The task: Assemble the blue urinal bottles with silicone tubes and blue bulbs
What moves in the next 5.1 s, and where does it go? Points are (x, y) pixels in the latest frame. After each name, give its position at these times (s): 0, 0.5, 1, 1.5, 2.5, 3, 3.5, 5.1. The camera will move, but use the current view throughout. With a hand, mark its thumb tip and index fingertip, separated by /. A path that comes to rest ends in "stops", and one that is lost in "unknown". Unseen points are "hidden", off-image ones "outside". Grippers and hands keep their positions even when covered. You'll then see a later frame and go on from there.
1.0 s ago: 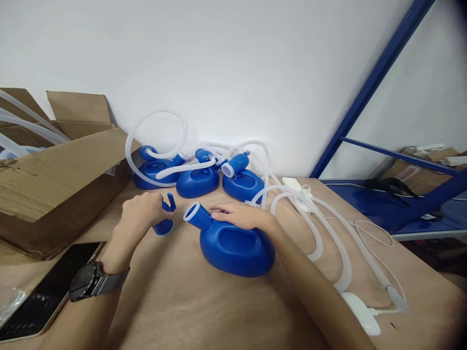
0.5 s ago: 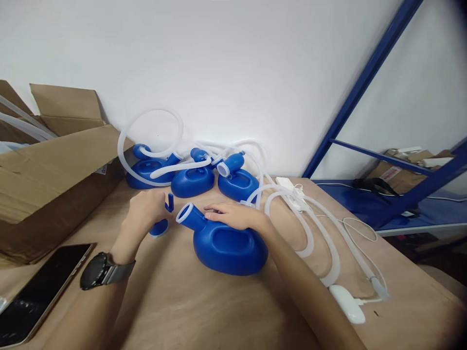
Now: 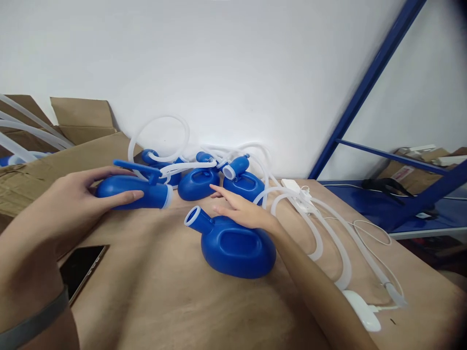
blue bulb with handle and white rim: (180, 216) (203, 202) (210, 207) (218, 199) (215, 204) (211, 205) (218, 215) (211, 187)
right hand: (211, 207)/(208, 184) (246, 186)/(222, 167) (258, 203)/(229, 164) (256, 194)/(252, 145) (248, 184)/(234, 173) (248, 188)/(230, 177) (245, 200)/(249, 188) (219, 203)/(241, 158)

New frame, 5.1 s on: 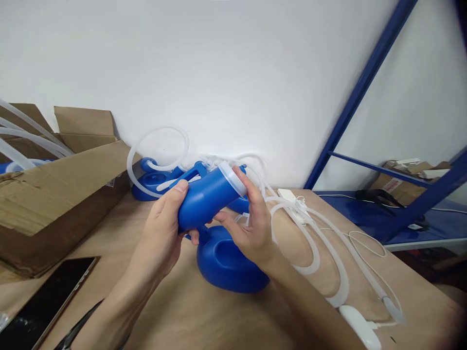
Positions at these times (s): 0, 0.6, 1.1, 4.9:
blue bulb with handle and white rim: (209, 197) (206, 191) hidden (160, 204)
translucent corrugated tube with cap: (332, 251) (332, 251) (332, 251) (309, 222)
left hand: (189, 177)/(195, 193) (192, 179)/(195, 193) (211, 209)/(201, 197) (166, 193)/(151, 182)

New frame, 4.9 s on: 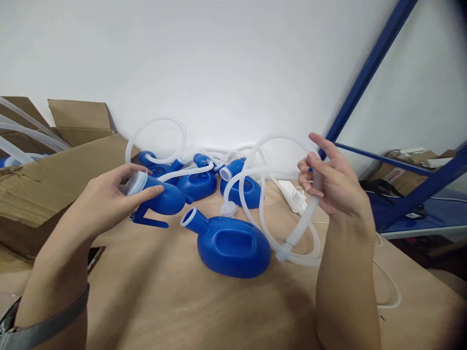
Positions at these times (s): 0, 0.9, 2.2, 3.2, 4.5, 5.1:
blue bulb with handle and white rim: (159, 196) (216, 255) (152, 170) (169, 179) (173, 188) (185, 186)
translucent corrugated tube with cap: (306, 212) (273, 187) (282, 173) (291, 177) (303, 190) (282, 168)
left hand: (164, 185)/(150, 175) (216, 248)/(228, 210) (142, 163)/(130, 159) (176, 176)/(149, 164) (183, 204)/(157, 172) (179, 194)/(174, 168)
right hand: (303, 152)/(306, 136) (292, 162)/(294, 163) (243, 165)/(239, 173) (241, 160)/(239, 161) (240, 187)/(230, 181) (249, 195)/(235, 193)

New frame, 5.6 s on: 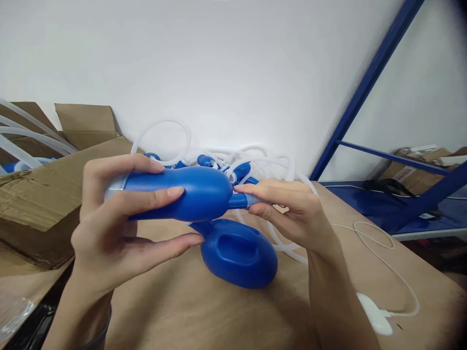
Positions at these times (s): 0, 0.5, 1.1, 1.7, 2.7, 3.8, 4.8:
translucent corrugated tube with cap: (296, 173) (286, 168) (284, 168) (273, 159) (300, 173) (307, 173) (308, 171)
left hand: (196, 221)/(178, 190) (199, 214)/(188, 211) (201, 221)/(191, 210) (186, 198)/(176, 177) (184, 195)/(166, 165) (189, 188)/(168, 165) (194, 191)/(178, 170)
right hand: (245, 209)/(229, 194) (247, 211)/(234, 187) (243, 218)/(238, 166) (242, 204)/(242, 164) (230, 186)/(224, 196) (232, 171)/(217, 190) (231, 180)/(237, 196)

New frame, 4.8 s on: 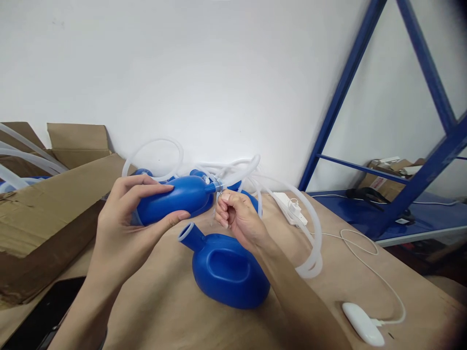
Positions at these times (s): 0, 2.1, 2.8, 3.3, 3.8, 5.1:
blue bulb with handle and white rim: hidden (171, 227) (169, 243) stops
blue urinal bottle: (229, 270) (229, 270) (229, 270) (221, 276) (223, 259) (233, 255)
translucent corrugated tube with cap: (286, 186) (282, 315) (272, 312) (233, 307) (240, 193) (268, 201)
left hand: (186, 207)/(171, 188) (168, 239)/(177, 212) (176, 231)/(182, 205) (147, 225)/(149, 222) (138, 220)/(118, 240) (197, 235)/(191, 219)
right hand: (220, 195)/(226, 211) (205, 238)/(192, 229) (191, 249)/(171, 255) (202, 286)/(183, 234) (222, 259)/(205, 231) (234, 254)/(219, 227)

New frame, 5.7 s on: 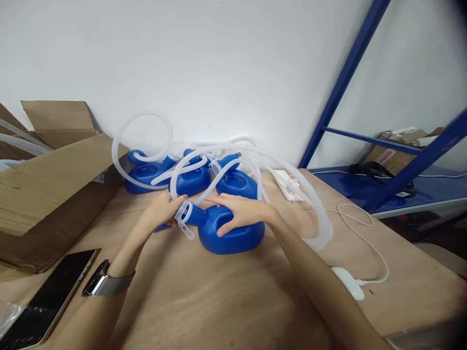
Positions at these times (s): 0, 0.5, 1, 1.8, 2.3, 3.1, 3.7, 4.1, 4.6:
translucent corrugated tube with cap: (281, 165) (279, 166) (279, 169) (265, 165) (267, 167) (259, 165) (266, 157) (260, 163) (263, 162)
right hand: (215, 236)/(203, 198) (180, 250)/(177, 202) (186, 224)/(183, 198) (221, 225)/(215, 204) (221, 224)/(216, 204) (227, 233)/(214, 212) (225, 240)/(210, 219) (222, 231)/(209, 211) (214, 214)/(209, 210)

